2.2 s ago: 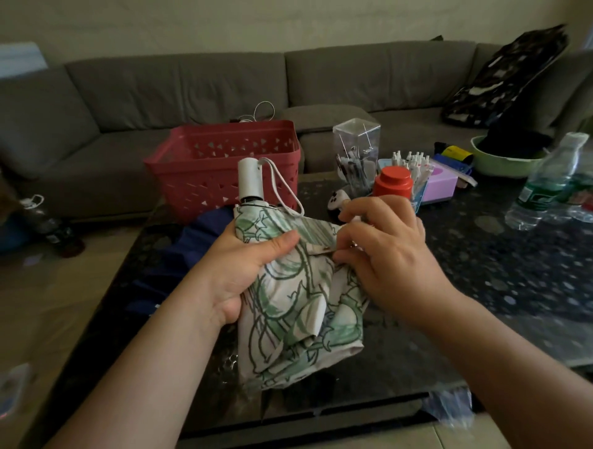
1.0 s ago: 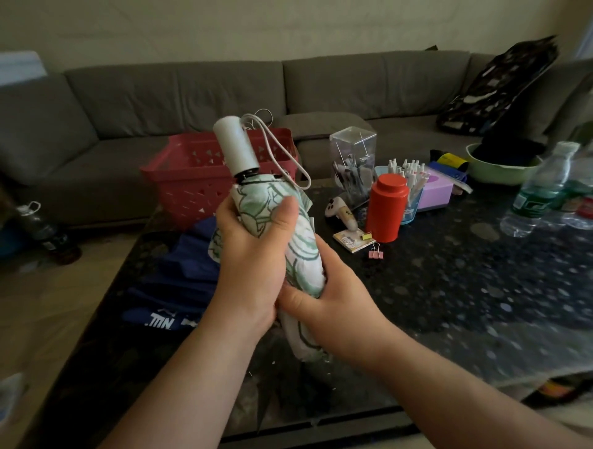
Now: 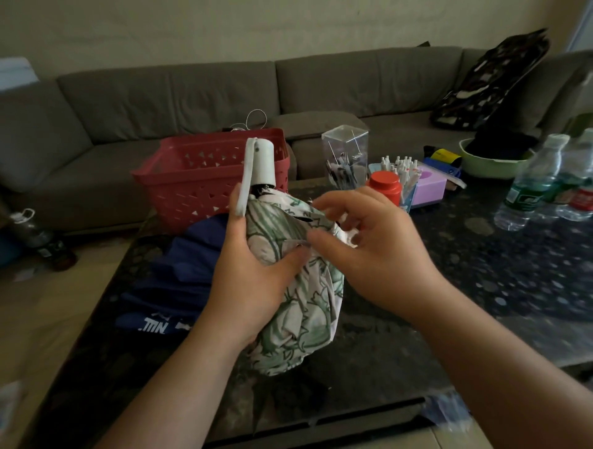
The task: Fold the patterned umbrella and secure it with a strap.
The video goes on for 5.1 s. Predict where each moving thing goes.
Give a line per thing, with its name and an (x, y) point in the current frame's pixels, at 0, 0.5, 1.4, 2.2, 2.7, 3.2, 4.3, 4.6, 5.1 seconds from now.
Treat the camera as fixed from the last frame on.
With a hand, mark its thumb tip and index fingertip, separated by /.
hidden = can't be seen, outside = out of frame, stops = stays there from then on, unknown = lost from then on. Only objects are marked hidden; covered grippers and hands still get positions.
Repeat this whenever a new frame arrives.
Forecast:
white and green patterned folding umbrella: (292, 268) (312, 282) (257, 248) (261, 238) (257, 245) (259, 245) (248, 245) (254, 243) (253, 243)
left hand: (311, 242)/(256, 193) (338, 278)/(302, 212) (267, 216)/(185, 187) (262, 211)/(202, 174) (251, 214)/(247, 205) (255, 213)/(249, 203) (238, 209)/(233, 201) stops
right hand: (312, 233)/(314, 203) (320, 222)/(324, 229) (275, 304)/(279, 286) (276, 278)/(279, 279) (283, 281)/(297, 273) (293, 278)/(291, 274) (291, 276)/(294, 263) (279, 286)/(287, 283) (291, 273)/(288, 286)

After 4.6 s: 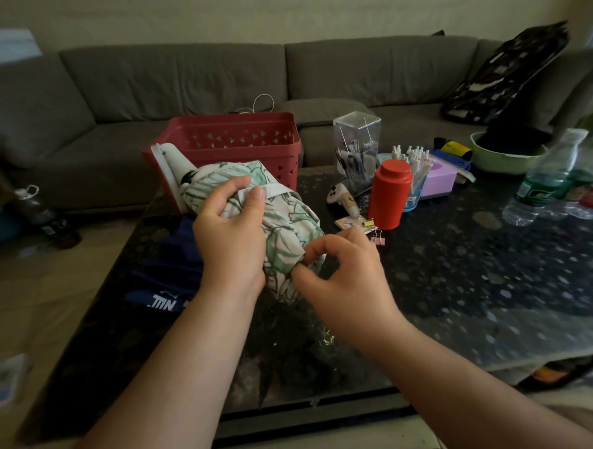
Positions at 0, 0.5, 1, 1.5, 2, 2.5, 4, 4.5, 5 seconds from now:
white and green patterned folding umbrella: (269, 222) (267, 223) (269, 205) (276, 200) (310, 239) (356, 276) (295, 221) (296, 219) (299, 214)
left hand: (259, 187)/(251, 177) (257, 190)/(250, 181) (268, 179)/(260, 171) (283, 189)/(267, 172) (344, 245)/(336, 213) (387, 305)/(371, 245) (297, 196)/(255, 139) (288, 189)/(253, 139) (286, 188)/(252, 135)
right hand: (293, 266)/(301, 264) (304, 255)/(301, 267) (294, 244)/(294, 262) (304, 260)/(337, 259) (316, 223)/(339, 219) (340, 259)/(321, 242) (312, 254)/(319, 264) (318, 253)/(329, 253) (323, 235)/(321, 244)

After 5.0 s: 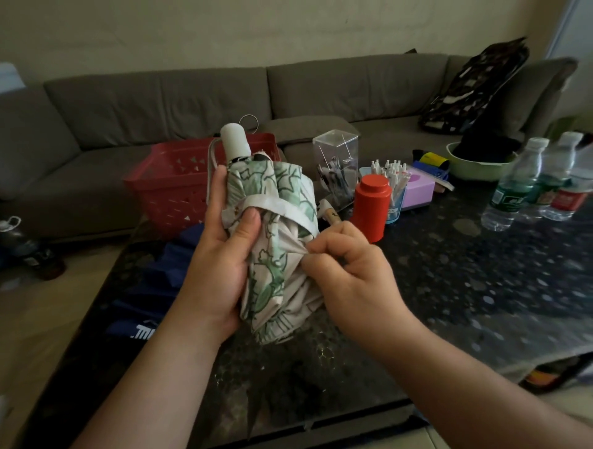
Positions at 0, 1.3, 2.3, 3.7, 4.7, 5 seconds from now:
white and green patterned folding umbrella: (273, 239) (314, 282) (315, 282) (268, 247) (261, 242) (265, 242)
left hand: (258, 214)/(224, 164) (314, 263)/(303, 200) (317, 260)/(308, 197) (272, 222)/(215, 173) (254, 213)/(204, 179) (254, 213)/(203, 182)
right hand: (297, 258)/(296, 267) (311, 245)/(329, 208) (347, 216)/(320, 233) (309, 261)/(320, 242) (299, 267)/(290, 281) (286, 265)/(297, 258)

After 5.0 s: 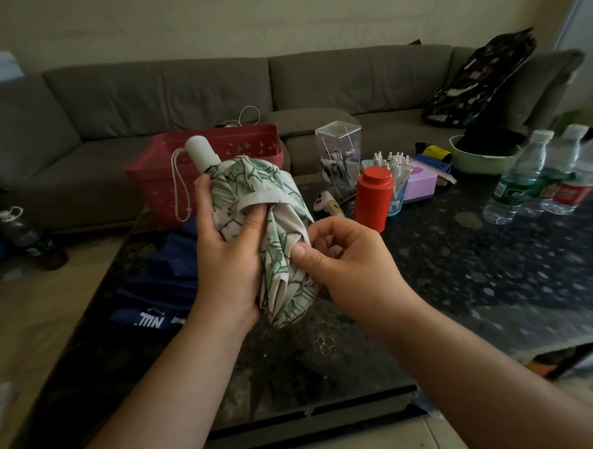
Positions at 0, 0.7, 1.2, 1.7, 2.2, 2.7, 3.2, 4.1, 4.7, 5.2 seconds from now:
white and green patterned folding umbrella: (269, 230) (255, 233) (268, 234) (269, 238) (265, 234) (250, 223) (265, 226) (262, 225) (263, 217) (268, 223)
left hand: (258, 201)/(207, 170) (238, 204)/(192, 176) (263, 208)/(211, 171) (264, 209)/(213, 173) (261, 204)/(210, 166) (226, 198)/(169, 172) (253, 204)/(199, 168) (246, 200)/(185, 167) (252, 202)/(189, 169) (264, 208)/(206, 160)
right hand: (290, 252)/(300, 246) (319, 233)/(324, 237) (305, 254)/(295, 238) (308, 238)/(313, 244) (310, 234)/(319, 244) (326, 229)/(335, 219) (292, 250)/(300, 231) (306, 247)/(295, 245) (283, 245)/(286, 251) (308, 230)/(316, 239)

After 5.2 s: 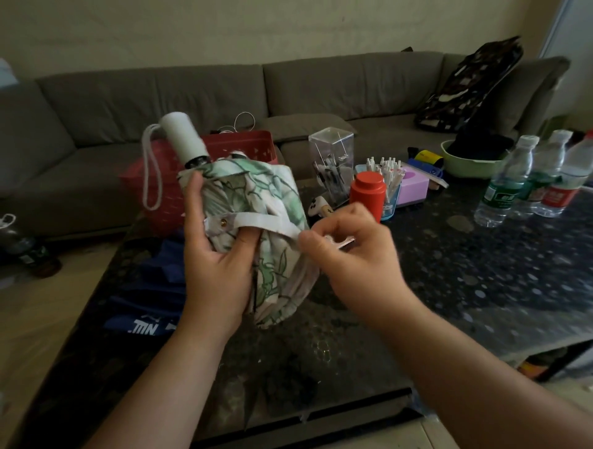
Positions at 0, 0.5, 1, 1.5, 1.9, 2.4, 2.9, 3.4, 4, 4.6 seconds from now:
white and green patterned folding umbrella: (259, 230) (299, 269) (301, 280) (298, 275) (321, 288) (320, 295) (313, 288) (253, 250) (246, 251) (233, 244)
left hand: (255, 215)/(198, 169) (294, 261)/(274, 196) (322, 282)/(286, 206) (326, 290)/(293, 201) (346, 311)/(314, 212) (333, 282)/(301, 214) (329, 284)/(294, 215) (256, 231)/(201, 192) (251, 231)/(191, 196) (231, 219)/(166, 195)
right hand: (300, 236)/(307, 245) (329, 218)/(335, 207) (325, 232)/(325, 245) (282, 260)/(311, 208) (303, 260)/(290, 249) (297, 262)/(299, 262) (299, 235)/(305, 237) (284, 292)/(287, 272) (286, 270)/(290, 274) (286, 269)/(282, 271)

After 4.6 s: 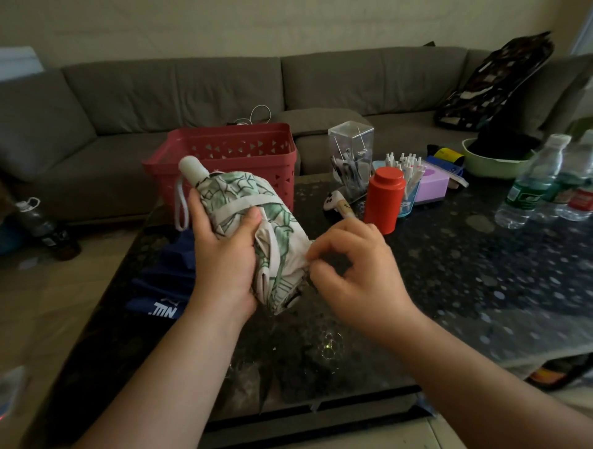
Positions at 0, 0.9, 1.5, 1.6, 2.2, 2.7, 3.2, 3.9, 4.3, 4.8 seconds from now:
white and green patterned folding umbrella: (258, 231) (279, 226) (294, 224) (296, 225) (310, 237) (324, 253) (314, 255) (313, 240) (319, 249) (318, 248)
left hand: (255, 207)/(193, 180) (283, 206)/(225, 169) (316, 227)/(254, 161) (319, 231)/(257, 161) (339, 247)/(286, 155) (318, 214)/(319, 174) (348, 276)/(301, 176) (317, 258)/(293, 177) (329, 266)/(310, 183) (324, 269)/(312, 185)
right hand: (311, 258)/(306, 259) (305, 256)/(310, 259) (309, 222)/(321, 243) (315, 217)/(332, 253) (331, 216)/(322, 224) (340, 231)/(330, 237) (318, 238)/(316, 242) (314, 214)/(327, 218) (337, 224)/(342, 231) (340, 219)/(347, 229)

